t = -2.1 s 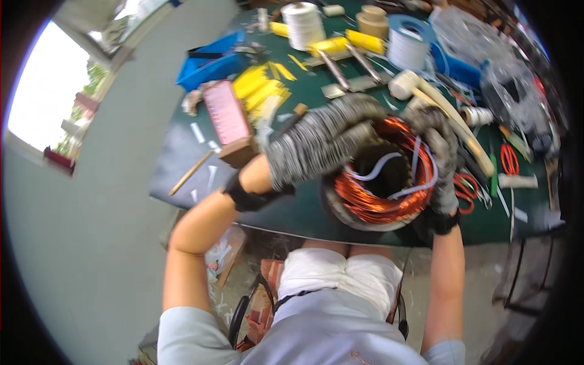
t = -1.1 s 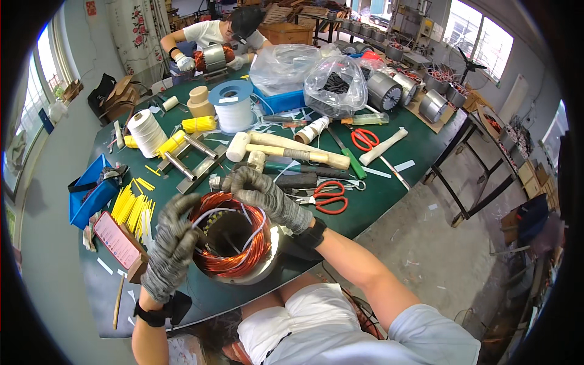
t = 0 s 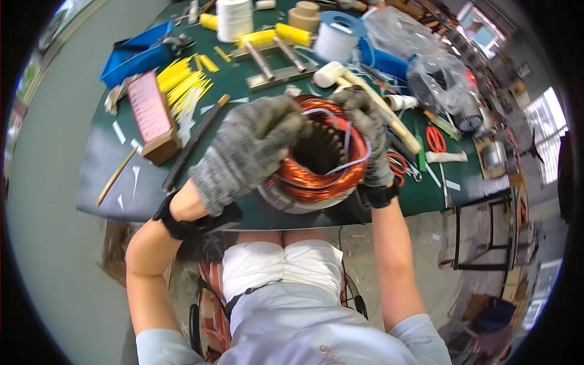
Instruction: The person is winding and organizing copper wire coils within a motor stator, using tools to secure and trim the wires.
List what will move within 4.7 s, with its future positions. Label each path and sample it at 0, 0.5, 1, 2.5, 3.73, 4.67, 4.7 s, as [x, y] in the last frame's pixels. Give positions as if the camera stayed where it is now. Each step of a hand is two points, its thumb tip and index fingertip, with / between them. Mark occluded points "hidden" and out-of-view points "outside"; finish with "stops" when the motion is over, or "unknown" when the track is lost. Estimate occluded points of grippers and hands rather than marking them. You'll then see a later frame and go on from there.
motor stator with copper windings: [315, 155] [313, 163] [304, 162] [309, 156] [318, 150] [292, 141] [293, 140]
left hand: [296, 124]/[296, 125] [312, 112]/[310, 111] [309, 100]/[307, 92] [296, 109]/[318, 87] [314, 123]/[327, 92] [347, 182]/[336, 154] [347, 182]/[336, 154]
right hand: [350, 111]/[348, 108] [358, 115]/[354, 109] [355, 104]/[354, 90] [346, 116]/[345, 102] [344, 115]/[345, 99] [303, 111]/[312, 95] [304, 111]/[314, 94]

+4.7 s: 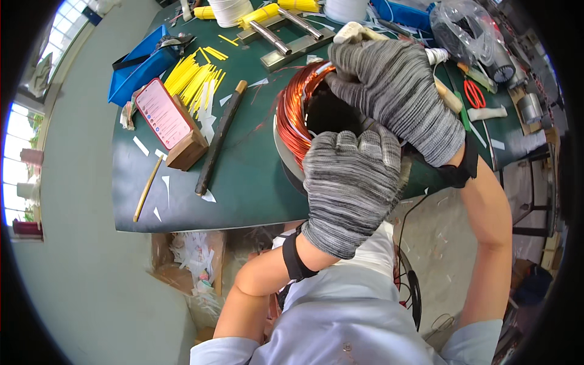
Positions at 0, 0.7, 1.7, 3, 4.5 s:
motor stator with copper windings: [327, 120] [339, 119] [331, 133] [356, 172] [380, 172]
left hand: [396, 160]/[379, 128] [394, 165]/[385, 125] [397, 143]/[397, 106] [337, 231]/[337, 211] [355, 177]/[363, 130]
right hand: [332, 83]/[339, 61] [367, 68]/[371, 56] [363, 34]/[328, 28] [411, 170]/[405, 147] [391, 147]/[404, 127]

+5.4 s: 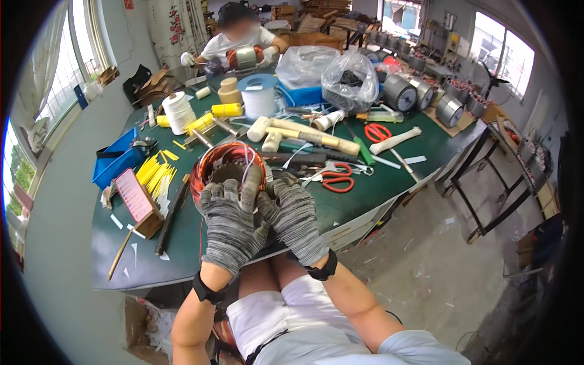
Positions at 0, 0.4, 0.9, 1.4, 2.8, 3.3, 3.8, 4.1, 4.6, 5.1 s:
motor stator with copper windings: [230, 181] [233, 182] [234, 186] [236, 188] stops
left hand: [259, 211]/[250, 167] [263, 206]/[255, 165] [247, 207]/[230, 179] [225, 213]/[213, 180] [91, 189]/[114, 186] [140, 313]/[146, 288] [348, 251]/[352, 232] [350, 216]/[346, 200] [370, 243]/[383, 224] [306, 275]/[311, 270]
right hand: [258, 199]/[268, 186] [263, 190]/[271, 183] [265, 194]/[258, 171] [261, 186]/[256, 169] [273, 188]/[265, 151] [368, 218]/[363, 207] [369, 213]/[379, 207] [367, 214]/[376, 214] [375, 250]/[376, 247] [334, 116]/[328, 112]

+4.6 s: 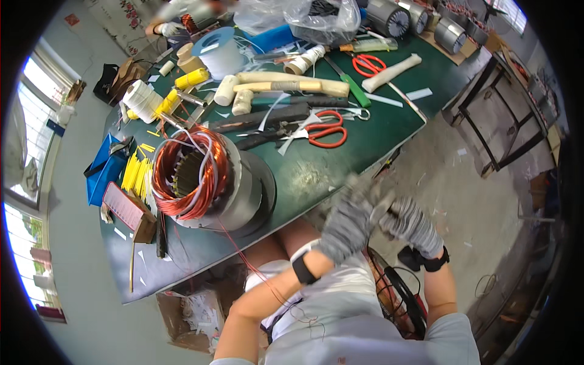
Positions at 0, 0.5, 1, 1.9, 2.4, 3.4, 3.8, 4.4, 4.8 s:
cardboard tube spool of white string: [305, 60] [303, 64] [323, 46] [392, 70] [296, 63] [371, 78] [324, 24] [295, 63] [295, 63]
length of white string: hidden hidden hidden [355, 182] [331, 159] [283, 239] [258, 227] [261, 253] [251, 247]
left hand: [375, 210]/[387, 187] [307, 251]/[312, 243] [293, 206]/[287, 185] [295, 246]/[312, 249] [298, 273]/[303, 261] [189, 336]/[192, 335] [176, 359]/[176, 357] outside outside
right hand: [381, 217]/[382, 212] [312, 54]/[304, 50] [343, 76]/[345, 48] [410, 87]/[400, 63] [334, 28]/[330, 42] [374, 69]/[378, 58] [328, 40]/[322, 25] [297, 114]/[277, 105] [299, 125]/[297, 118]

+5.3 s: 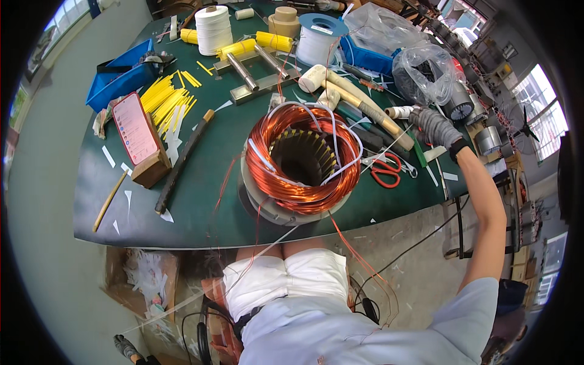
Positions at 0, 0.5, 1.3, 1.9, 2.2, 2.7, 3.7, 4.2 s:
cardboard tube spool of white string: [401, 112] [400, 100] stops
red-handled scissors: [427, 130] [427, 130] [427, 130] [427, 130] [427, 130] [427, 130] [427, 211] [444, 160]
length of white string: [274, 245] [280, 245] [382, 240] [381, 233] [385, 222] [400, 197] [398, 198] [394, 189]
left hand: [124, 329]/[124, 327] [124, 321]/[123, 317] [122, 304]/[123, 295] [350, 259]/[348, 256] [376, 228]/[376, 220] [396, 206]/[391, 209] [406, 183]/[404, 186] [395, 189]/[394, 186]
right hand: [410, 132]/[412, 126] [409, 37]/[412, 35] [457, 144]/[458, 130] [399, 181]/[398, 165] [385, 193]/[377, 176] [390, 176]/[388, 159] [430, 211]/[405, 213] [444, 156]/[439, 153]

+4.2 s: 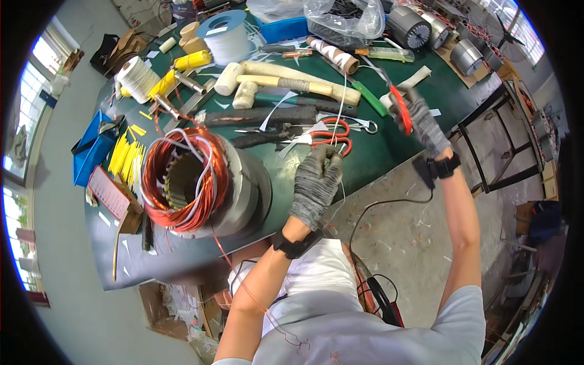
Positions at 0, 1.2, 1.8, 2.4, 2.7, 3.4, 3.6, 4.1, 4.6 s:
red-handled scissors: [396, 100] [358, 101] stops
length of white string: [338, 160] [255, 278] [257, 279] [256, 274] stops
left hand: [338, 160]/[338, 156] [252, 284]/[249, 280] [257, 285]/[254, 281] [256, 280]/[252, 275] [254, 281]/[252, 274] [254, 274]/[256, 271] [258, 277]/[260, 274] [252, 278]/[255, 272] [255, 279]/[261, 269]
right hand: [396, 95]/[391, 93] [258, 281]/[255, 276] [260, 282]/[259, 276] [264, 278]/[258, 270] [264, 272]/[257, 265] [268, 282]/[254, 263] [269, 288]/[253, 266] [268, 272]/[268, 263] [263, 277]/[261, 267]

